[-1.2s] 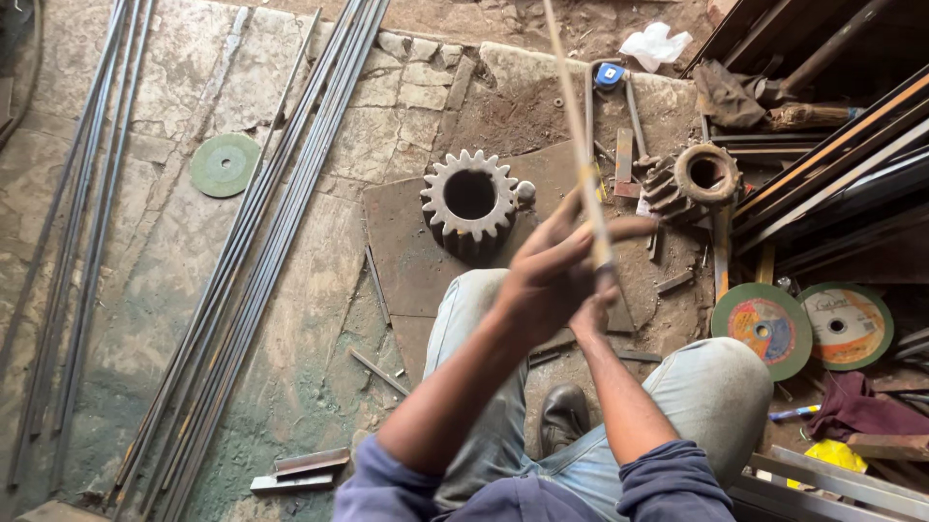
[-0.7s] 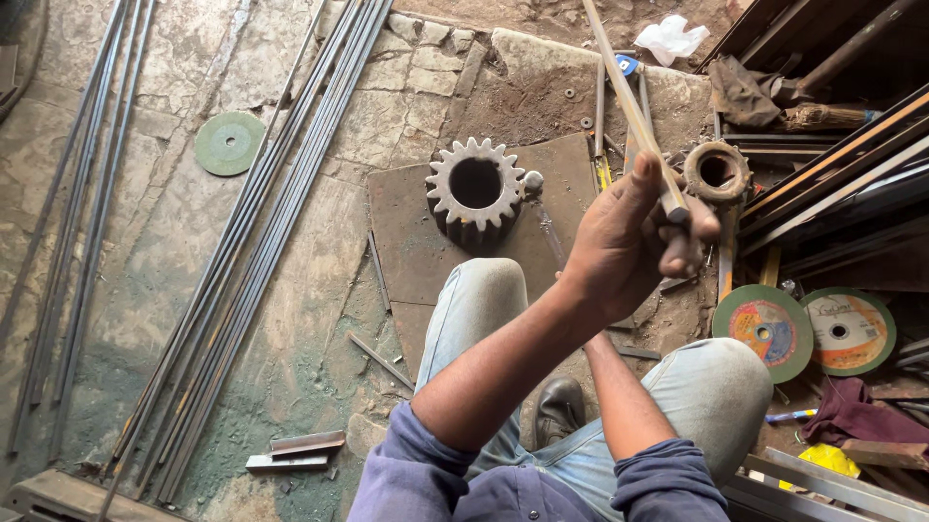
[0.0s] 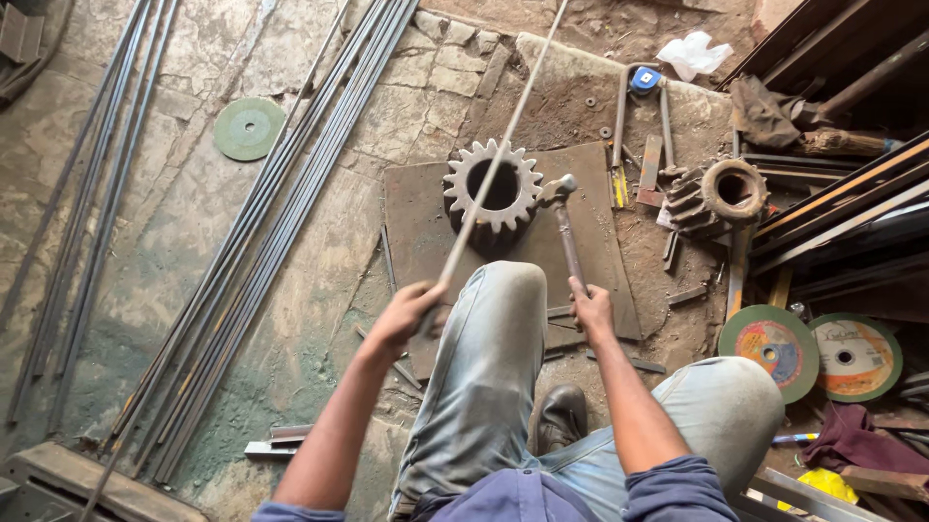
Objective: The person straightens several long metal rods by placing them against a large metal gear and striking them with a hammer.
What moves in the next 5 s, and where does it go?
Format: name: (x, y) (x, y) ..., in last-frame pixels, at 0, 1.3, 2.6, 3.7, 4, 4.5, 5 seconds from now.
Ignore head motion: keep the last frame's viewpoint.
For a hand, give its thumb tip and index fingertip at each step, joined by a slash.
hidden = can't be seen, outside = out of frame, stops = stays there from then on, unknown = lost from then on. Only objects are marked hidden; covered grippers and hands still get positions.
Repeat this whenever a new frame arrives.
long thin metal rod: (502, 148) (476, 174) (511, 129) (665, 72) (581, 98) (490, 180) (491, 216)
ball-peen hammer: (566, 235) (518, 178) (532, 242) (524, 226) (520, 199) (579, 201) (535, 210)
left hand: (441, 288)/(447, 298) (436, 245)/(434, 252) (463, 250)/(463, 262) (662, 99)/(695, 124) (572, 151)/(605, 163) (435, 327)/(431, 326) (408, 392)/(398, 395)
right hand: (571, 278)/(572, 299) (533, 233)/(532, 236) (552, 283)/(560, 295) (548, 299)/(557, 299) (552, 298)/(548, 306) (589, 259)/(575, 281) (553, 253)/(559, 277)

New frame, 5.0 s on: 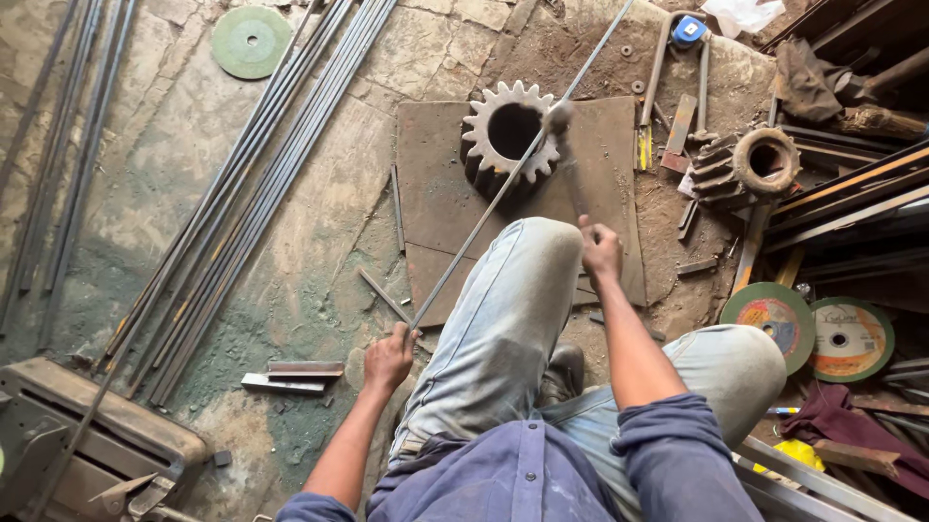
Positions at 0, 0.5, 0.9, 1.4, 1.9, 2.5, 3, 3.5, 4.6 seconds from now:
long thin metal rod: (520, 167) (520, 162) (551, 122) (767, 120) (754, 116) (532, 133) (559, 109) (548, 145) (447, 219)
ball-peen hammer: (569, 167) (567, 170) (571, 199) (567, 180) (568, 188) (582, 199) (601, 179) (588, 174) (586, 190)
left hand: (414, 335)/(403, 336) (413, 330)/(412, 332) (466, 269)/(465, 282) (751, 142)/(787, 175) (731, 124)/(769, 153) (425, 301)/(412, 306) (491, 215)/(488, 200) (465, 253)/(464, 239) (352, 335)/(341, 342)
right hand: (581, 214)/(582, 240) (585, 216)/(582, 237) (587, 241)/(586, 261) (581, 265)/(588, 277) (586, 260)/(585, 271) (596, 241)/(587, 268) (613, 235)/(600, 258) (594, 216)/(588, 241) (596, 230)/(586, 257)

